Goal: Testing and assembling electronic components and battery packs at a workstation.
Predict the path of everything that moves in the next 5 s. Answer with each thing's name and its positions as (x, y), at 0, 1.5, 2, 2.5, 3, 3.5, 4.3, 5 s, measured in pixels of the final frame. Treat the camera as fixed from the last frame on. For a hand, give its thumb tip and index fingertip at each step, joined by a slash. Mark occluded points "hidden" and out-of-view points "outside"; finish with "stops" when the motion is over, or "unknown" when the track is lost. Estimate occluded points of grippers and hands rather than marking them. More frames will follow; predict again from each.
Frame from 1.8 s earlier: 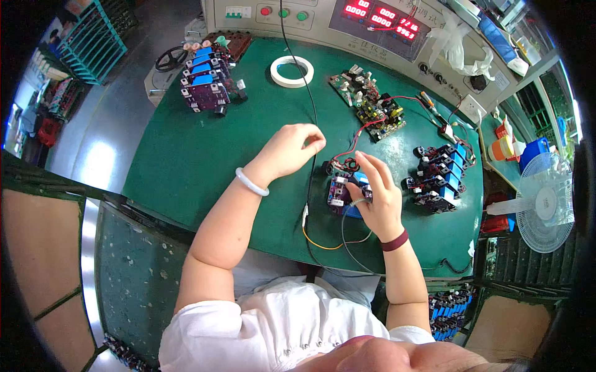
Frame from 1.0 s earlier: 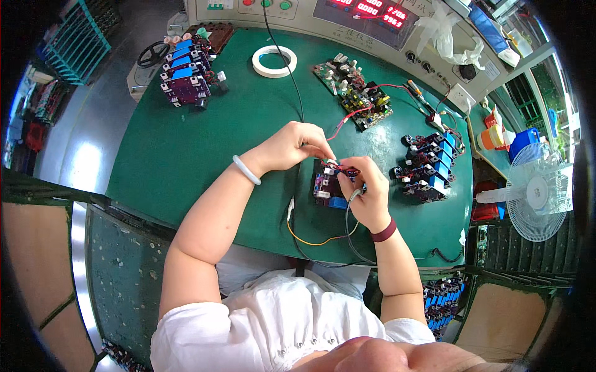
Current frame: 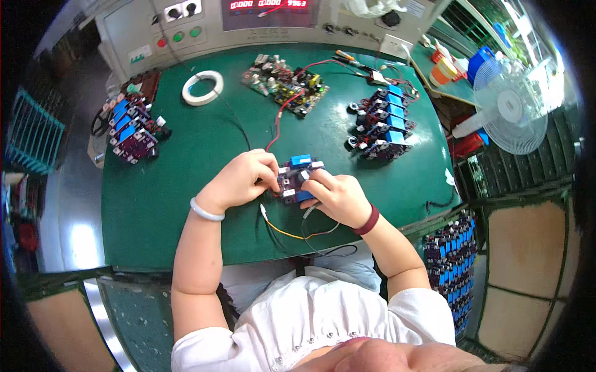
purple circuit board with blue capacitors: (300, 179) (380, 147) (382, 140) stops
purple circuit board with blue capacitors: (135, 143) (135, 143) (136, 138) (134, 132) (317, 175) (301, 192) (310, 201) (305, 185)
oscilloscope probe with black cable and yellow ground lead: (314, 206) (384, 158) (381, 196) (372, 257) (363, 245) (366, 223) (333, 231) (348, 166)
red test lead with white connector: (271, 143) (271, 143) (271, 143) (271, 143) (271, 143) (271, 143) (295, 172) (296, 162)
left hand: (266, 188)/(277, 188) (213, 126)/(214, 120) (154, 132)/(137, 126) (146, 128)/(113, 142) (323, 200)/(306, 150) (291, 221)/(304, 178) (286, 178)/(292, 169) (298, 169)/(298, 162)
right hand: (306, 206)/(308, 189) (381, 154)/(390, 132) (382, 167)/(403, 151) (343, 234)/(350, 231) (340, 223)/(344, 219) (352, 207)/(358, 206) (329, 223)/(327, 212) (328, 168)/(339, 155)

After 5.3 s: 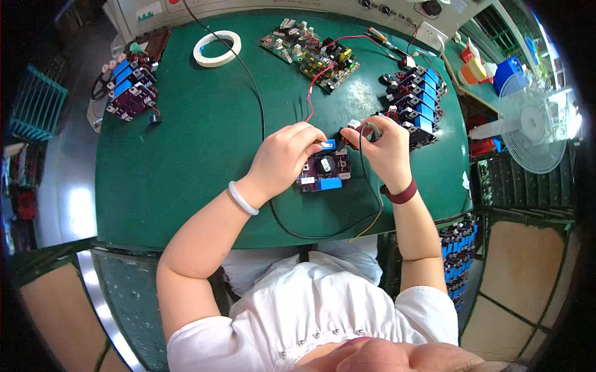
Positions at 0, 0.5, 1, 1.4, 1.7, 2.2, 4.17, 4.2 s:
oscilloscope probe with black cable and yellow ground lead: (373, 129) (372, 137) (360, 153) (356, 152) (354, 149) (388, 141) (383, 153) (383, 154)
red test lead with white connector: (322, 143) (329, 133) (327, 134) (326, 134) (326, 134) (337, 108) stops
left hand: (321, 148)/(321, 141) (317, 140)/(326, 128) (315, 137)/(324, 128) (315, 135)/(323, 128) (318, 132)/(325, 127) (336, 169)/(331, 132) (286, 174)/(297, 169) (284, 174)/(295, 170)
right hand: (346, 133)/(363, 133) (346, 135)/(345, 125) (351, 140)/(340, 130) (350, 142)/(338, 131) (347, 140)/(337, 130) (363, 124)/(359, 113) (362, 151)/(359, 156) (359, 155)/(360, 156)

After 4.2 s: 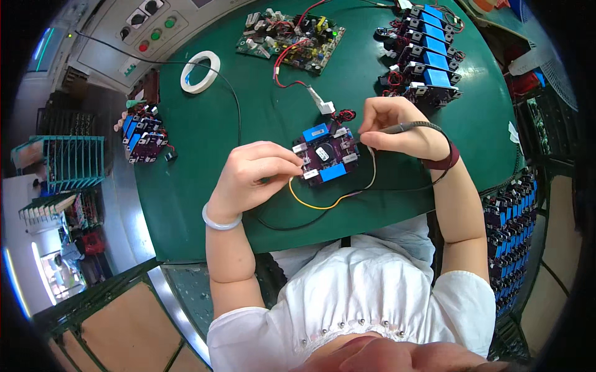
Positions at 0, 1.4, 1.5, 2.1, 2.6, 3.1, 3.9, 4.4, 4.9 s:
oscilloscope probe with black cable and yellow ground lead: (393, 128) (387, 132) (387, 130) (391, 130) (391, 131) (397, 125) (334, 144) (332, 141) (345, 134)
right hand: (363, 138)/(367, 137) (359, 133)/(369, 127) (359, 131)/(370, 125) (363, 112)/(379, 133) (360, 118)/(373, 138) (365, 113)/(373, 132) (314, 154)/(317, 149) (317, 149)/(320, 145) (322, 146)/(332, 147)

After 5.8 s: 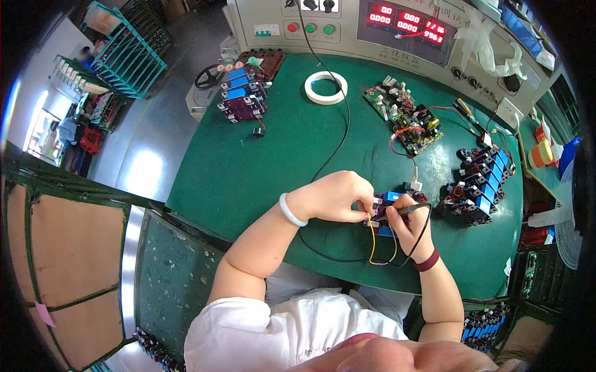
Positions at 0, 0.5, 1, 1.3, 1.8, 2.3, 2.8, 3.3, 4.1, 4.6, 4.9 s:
purple circuit board with blue capacitors: (386, 214) (386, 214) (386, 214) (386, 214) (386, 214) (384, 212) (449, 239) (462, 226) (461, 213) (464, 219) (467, 219)
oscilloscope probe with black cable and yellow ground lead: (406, 209) (411, 212) (447, 211) (409, 197) (426, 196) (386, 243) (442, 275) (479, 239) (465, 230) (466, 235) (448, 286)
red test lead with white connector: (415, 173) (415, 173) (415, 173) (410, 173) (390, 149) (363, 174) (394, 199) stops
left hand: (363, 218)/(364, 214) (364, 217)/(366, 213) (381, 207)/(381, 204) (400, 175)/(403, 169) (375, 144)/(377, 145) (355, 157)/(365, 142) (355, 158)/(364, 149) (355, 159)/(362, 149) (355, 159)/(361, 151) (357, 149)/(360, 139) (264, 103)/(242, 82)
right hand: (387, 209)/(393, 215) (392, 212)/(396, 218) (432, 200)/(438, 189) (400, 196)/(408, 180) (417, 195)/(418, 182) (384, 246)/(395, 227) (437, 262)/(461, 253) (467, 238)/(474, 231) (459, 225)/(479, 210) (460, 233)/(486, 219) (454, 270)/(458, 266)

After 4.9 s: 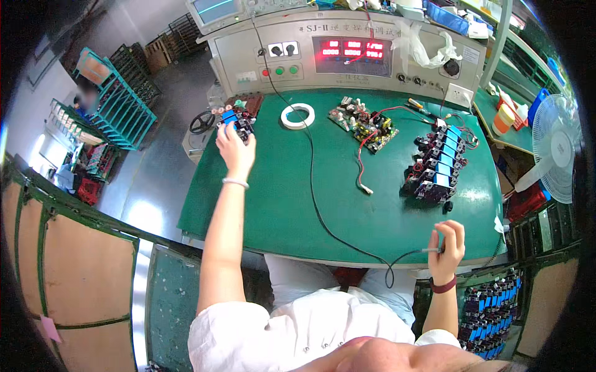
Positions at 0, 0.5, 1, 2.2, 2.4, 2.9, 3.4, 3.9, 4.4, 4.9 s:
purple circuit board with blue capacitors: (242, 135) (239, 139) (242, 156) (246, 190) (256, 185) (367, 230) (369, 211) stops
pair of stacked purple circuit boards: (233, 118) (234, 121) (235, 139) (245, 160) stops
oscilloscope probe with black cable and yellow ground lead: (436, 249) (416, 267) (416, 271) (432, 322) (436, 314) (426, 284) (433, 220) (402, 206) stops
red test lead with white connector: (364, 187) (364, 187) (364, 187) (364, 187) (364, 187) (364, 187) (364, 187) (364, 188) (374, 189) (376, 191)
left hand: (251, 136)/(232, 121) (233, 148)/(250, 113) (231, 168)/(246, 141) (244, 204)/(241, 194) (255, 202)/(254, 189) (359, 246)/(371, 235) (371, 233)/(378, 221) (357, 191)/(366, 187) (368, 192)/(368, 189) (374, 192)/(372, 189)
right hand: (437, 234)/(437, 228) (416, 251)/(417, 245) (415, 255)/(417, 250) (431, 303)/(433, 305) (436, 296)/(438, 296) (419, 268)/(421, 265) (411, 215)/(412, 211) (389, 203)/(387, 190) (387, 204)/(389, 194) (389, 203)/(390, 195)

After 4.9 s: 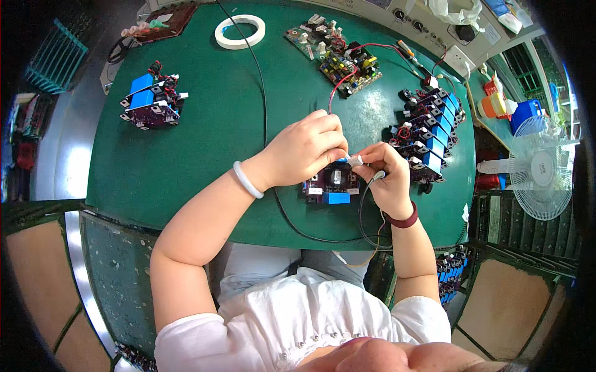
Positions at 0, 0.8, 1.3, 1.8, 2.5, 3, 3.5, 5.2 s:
purple circuit board with blue capacitors: (331, 182) (331, 182) (331, 182) (328, 183) (334, 171) (330, 167) stops
oscilloscope probe with black cable and yellow ground lead: (379, 175) (383, 172) (379, 172) (369, 167) (431, 186) (454, 195) (462, 200) (384, 171)
red test lead with white connector: (346, 156) (349, 159) (348, 159) (345, 155) (342, 138) stops
left hand: (341, 157)/(338, 151) (345, 158)/(340, 152) (344, 160)/(340, 154) (342, 158)/(339, 152) (333, 190)/(355, 144) (363, 235)/(368, 222) (344, 295)/(343, 279) (292, 167)/(296, 160)
right hand: (356, 169)/(361, 161) (355, 167)/(365, 163) (358, 168)/(360, 160) (345, 163)/(353, 156) (417, 161)/(396, 174) (460, 175)/(427, 188) (471, 183)/(440, 189) (365, 165)/(363, 166)

